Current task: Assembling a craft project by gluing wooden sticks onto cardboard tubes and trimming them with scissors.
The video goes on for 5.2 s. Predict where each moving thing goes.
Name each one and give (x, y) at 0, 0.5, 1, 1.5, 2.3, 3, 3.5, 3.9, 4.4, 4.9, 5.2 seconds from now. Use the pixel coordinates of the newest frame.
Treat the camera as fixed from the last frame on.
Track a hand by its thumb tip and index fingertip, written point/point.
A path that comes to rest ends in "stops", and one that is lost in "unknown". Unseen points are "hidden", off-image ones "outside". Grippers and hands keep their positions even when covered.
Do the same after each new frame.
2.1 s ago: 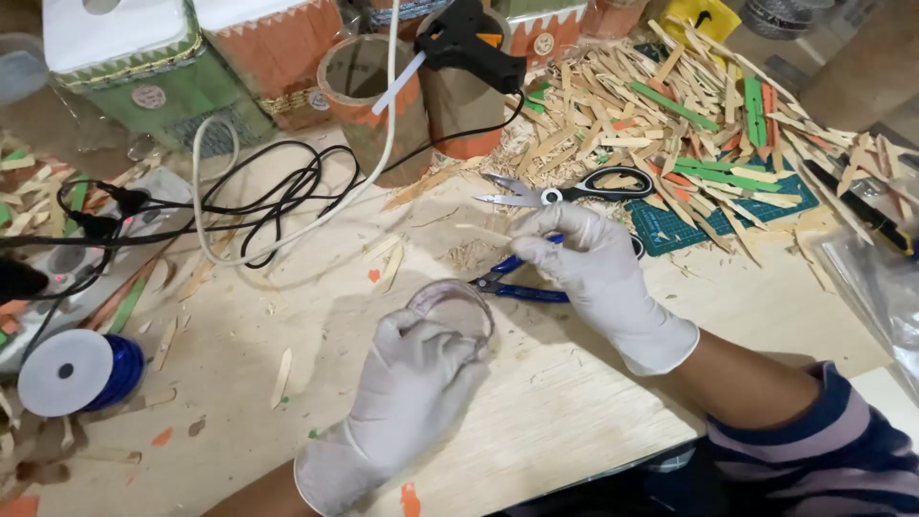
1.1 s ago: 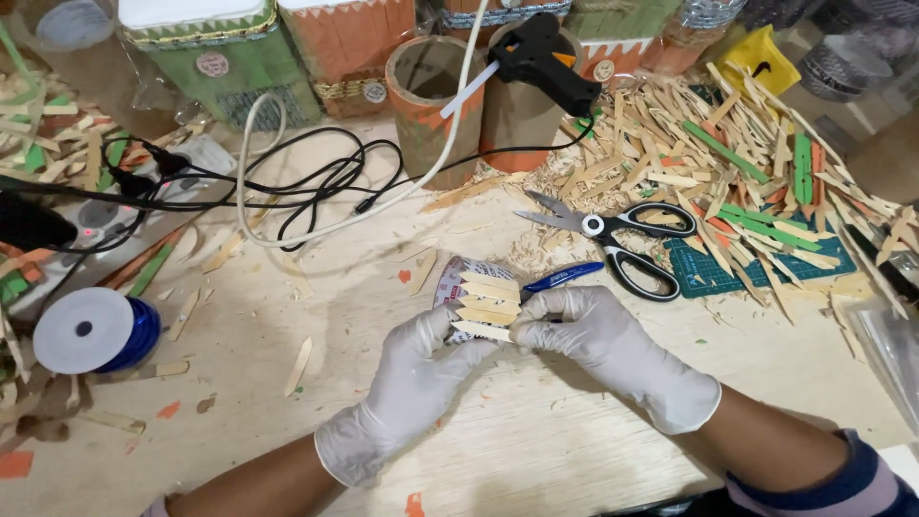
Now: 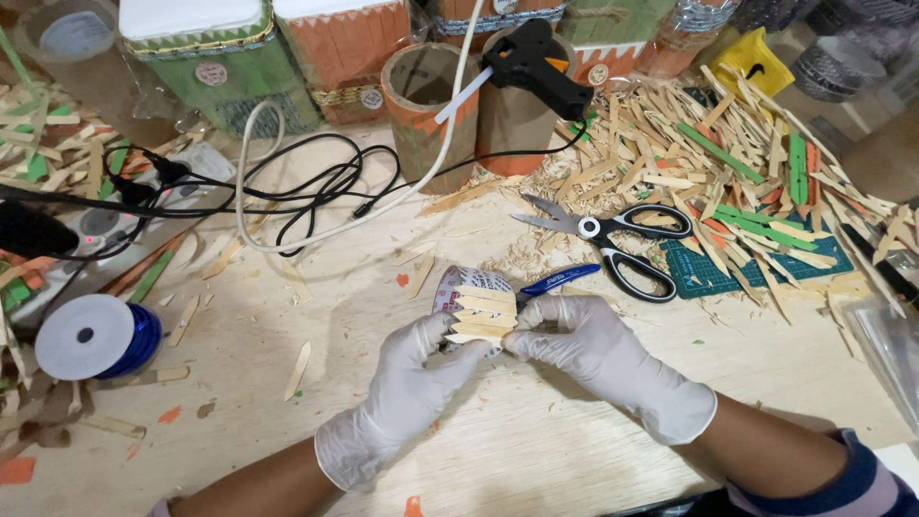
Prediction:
short cardboard ring with glued sticks: (475, 306) (474, 305) (475, 306) (474, 306) (476, 305) (476, 304) (481, 300) (480, 331) (474, 341) (474, 339) (437, 304)
left hand: (486, 345)/(489, 317) (481, 345)/(484, 314) (480, 345)/(482, 317) (479, 344)/(480, 321) (479, 343)/(479, 316) (485, 343)/(489, 313) (472, 345)/(458, 333) (470, 394)/(477, 364) (469, 390)/(459, 270) (466, 409)/(452, 295) (432, 373)/(416, 262)
right hand: (509, 341)/(518, 343) (506, 360)/(516, 340) (505, 348)/(517, 335) (503, 350)/(516, 337) (498, 345)/(503, 334) (497, 346)/(507, 340) (530, 325)/(538, 315) (580, 249)/(581, 258) (558, 251)/(562, 246) (508, 410)/(482, 288) (503, 359)/(497, 260)

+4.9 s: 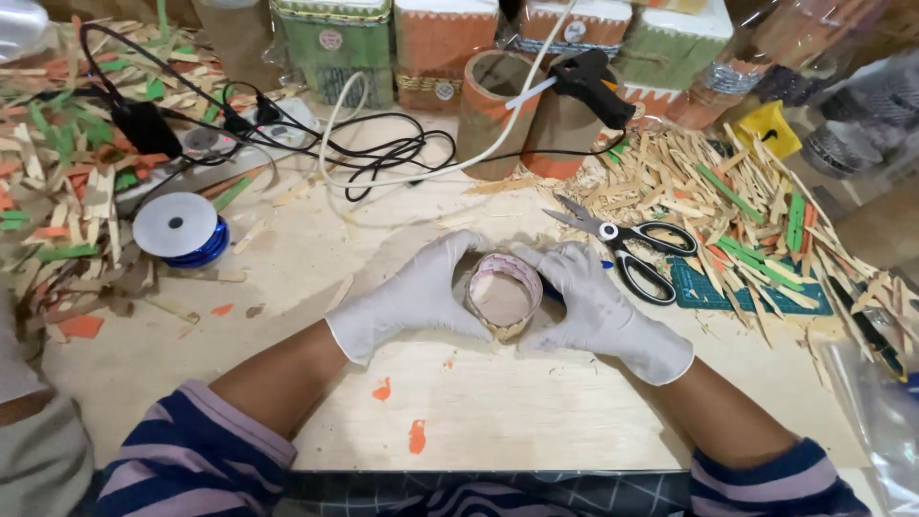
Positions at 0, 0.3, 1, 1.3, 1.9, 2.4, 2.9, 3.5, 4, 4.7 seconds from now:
short cardboard ring with glued sticks: (503, 294) (479, 255) (499, 261) (468, 269) stops
short pointed wooden stick: hidden hidden hidden hidden hidden (525, 220) (513, 206) (510, 224) (499, 226) (471, 198)
left hand: (490, 343)/(494, 249) (470, 303)/(473, 212) (488, 299)/(487, 235) (453, 302)/(463, 227) (450, 217)/(461, 202) (468, 201)/(472, 205) (489, 211)/(490, 204) (498, 224)/(491, 213) (497, 229)/(491, 218) (478, 205)/(475, 185)
right hand: (522, 358)/(520, 250) (530, 305)/(542, 220) (551, 259)/(552, 241) (569, 245)/(570, 232) (574, 245)/(573, 239) (546, 229)/(540, 210) (522, 224)/(529, 213) (517, 226)/(524, 225) (511, 230)/(510, 221) (646, 97)/(662, 91)

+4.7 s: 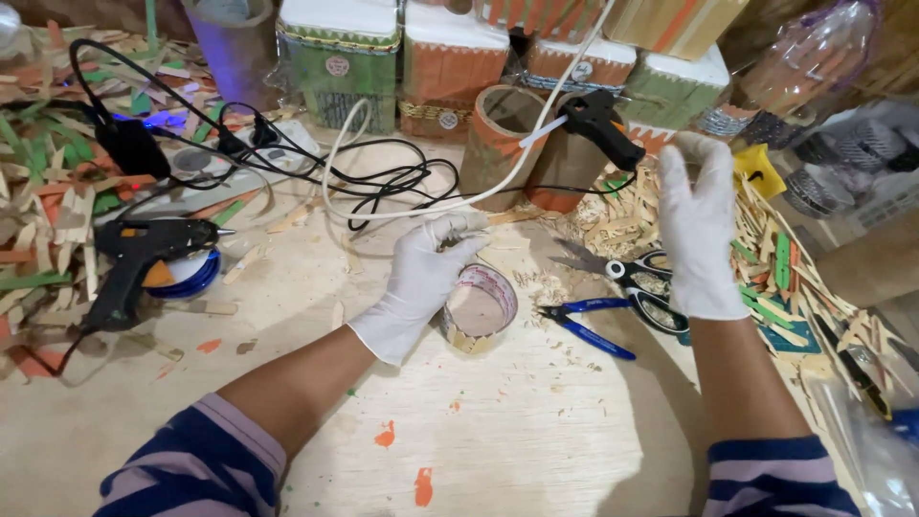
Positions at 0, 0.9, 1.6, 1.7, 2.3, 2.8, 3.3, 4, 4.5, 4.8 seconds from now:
black hot glue gun: (599, 126) (592, 121) (564, 210) (571, 226) (547, 234) (540, 239) (542, 235) (543, 234) (542, 230) (583, 209)
short pointed wooden stick: (481, 234) (503, 245) (491, 238) (483, 230) (474, 227) (476, 233) (476, 230) (475, 231) (479, 227) (484, 224)
left hand: (488, 242)/(485, 221) (486, 247)/(485, 224) (483, 239)/(477, 222) (475, 234)/(468, 220) (475, 231)/(468, 227) (474, 235)/(471, 225) (481, 238)/(472, 214) (479, 240)/(470, 215) (476, 237)/(466, 212) (480, 238)/(475, 222)
right hand: (665, 147)/(678, 140) (594, 146)/(619, 119) (553, 233)/(575, 204) (560, 244)/(571, 232) (536, 247)/(543, 246) (535, 255)/(541, 244) (539, 250)/(544, 242) (536, 247)/(541, 246) (541, 248)/(552, 240) (571, 222)/(589, 207)

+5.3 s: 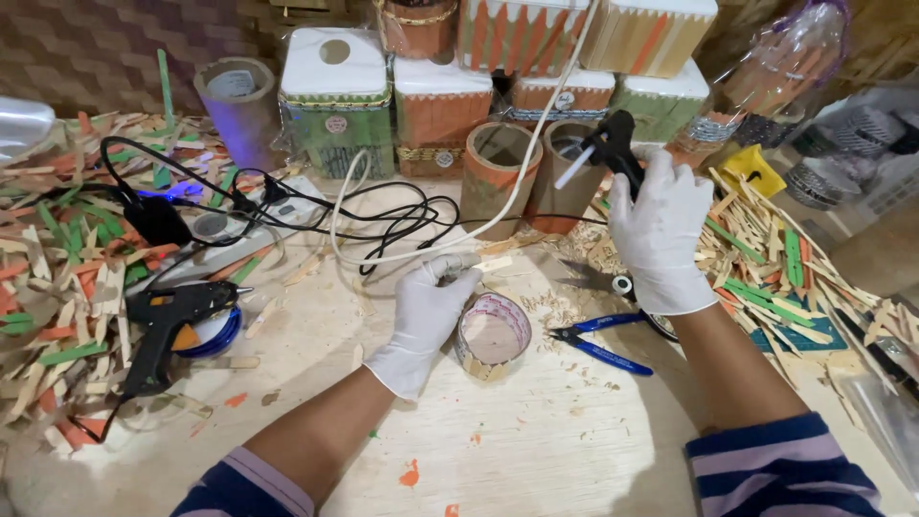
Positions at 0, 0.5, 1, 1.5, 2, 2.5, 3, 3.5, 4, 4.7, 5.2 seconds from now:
short cardboard ring with glued sticks: (492, 335) (492, 335) (492, 335) (492, 335) (492, 335) (492, 335) (492, 335) (492, 335) (502, 330) (527, 295) (527, 296)
black hot glue gun: (615, 146) (589, 137) (605, 142) stops
short pointed wooden stick: (491, 264) (496, 270) (510, 279) (544, 311) (547, 310) (547, 311) (548, 314) (568, 294) (582, 287) (548, 306) (541, 309)
left hand: (488, 273)/(483, 262) (489, 277)/(485, 266) (489, 279)/(490, 265) (521, 308)/(520, 296) (520, 311)/(519, 300) (522, 313)/(521, 304) (527, 311)/(524, 301) (537, 298)/(531, 284) (497, 382)/(482, 360) (549, 326)/(548, 303) (550, 331)/(549, 308)
right hand: (615, 182)/(636, 154) (597, 165)/(617, 142) (552, 313)/(556, 277) (576, 321)/(572, 314) (560, 340)/(580, 324) (568, 330)/(576, 319) (579, 323)/(578, 317) (593, 304)/(597, 301) (614, 295)/(611, 299) (566, 318)/(564, 320) (565, 322)/(561, 319)

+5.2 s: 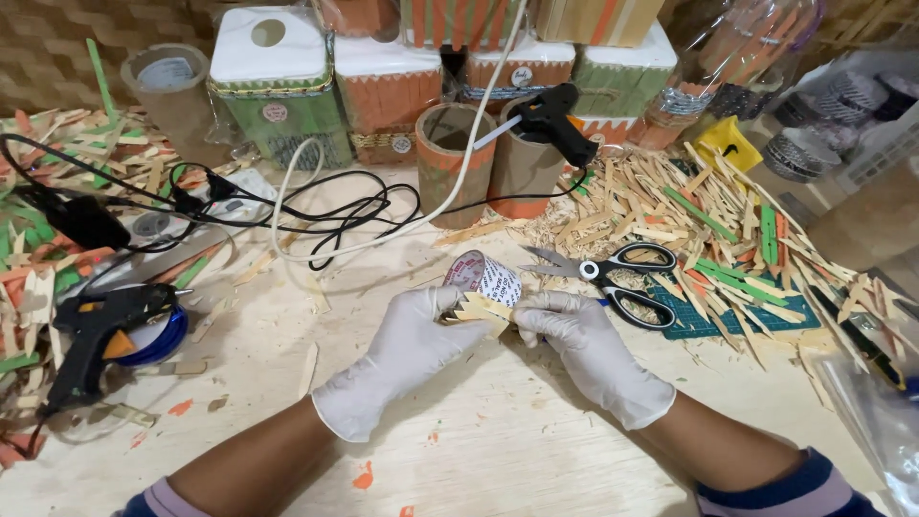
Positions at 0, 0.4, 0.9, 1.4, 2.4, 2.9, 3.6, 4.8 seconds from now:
short cardboard ring with glued sticks: (481, 290) (481, 298) (481, 300) (477, 301) (470, 299) (473, 301) (472, 303) (502, 391)
left hand: (497, 329)/(496, 303) (498, 321)/(498, 303) (500, 314)/(498, 301) (503, 319)/(490, 321) (484, 312)/(479, 308) (492, 310)/(486, 314) (493, 319)/(486, 313) (543, 478)/(510, 404)
right hand: (514, 317)/(510, 315) (511, 319)/(510, 315) (510, 321)/(512, 316) (504, 331)/(509, 322) (505, 311)/(507, 314) (490, 325)/(500, 319) (484, 328)/(493, 325) (574, 257)/(579, 268)

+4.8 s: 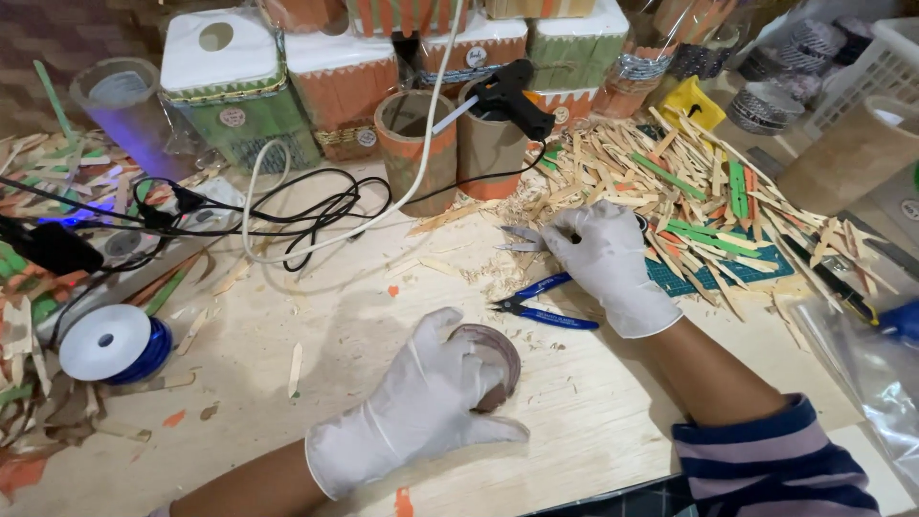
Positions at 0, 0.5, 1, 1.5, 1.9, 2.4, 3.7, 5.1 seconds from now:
short pointed wooden stick: (441, 267) (441, 267) (441, 267) (441, 267) (441, 267) (441, 267) (441, 267) (480, 280)
left hand: (526, 443)/(490, 377) (395, 251)/(393, 249) (403, 277)/(403, 251) (393, 280)/(385, 269) (375, 255)/(370, 260) (385, 264)/(382, 249) (396, 271)/(393, 251) (452, 294)/(449, 293)
right hand: (544, 229)/(551, 240) (547, 236)/(556, 232) (568, 216)/(568, 206) (568, 215)/(572, 212) (561, 217)/(567, 215) (561, 219)/(572, 222) (521, 251)/(518, 247) (492, 279)/(491, 266)

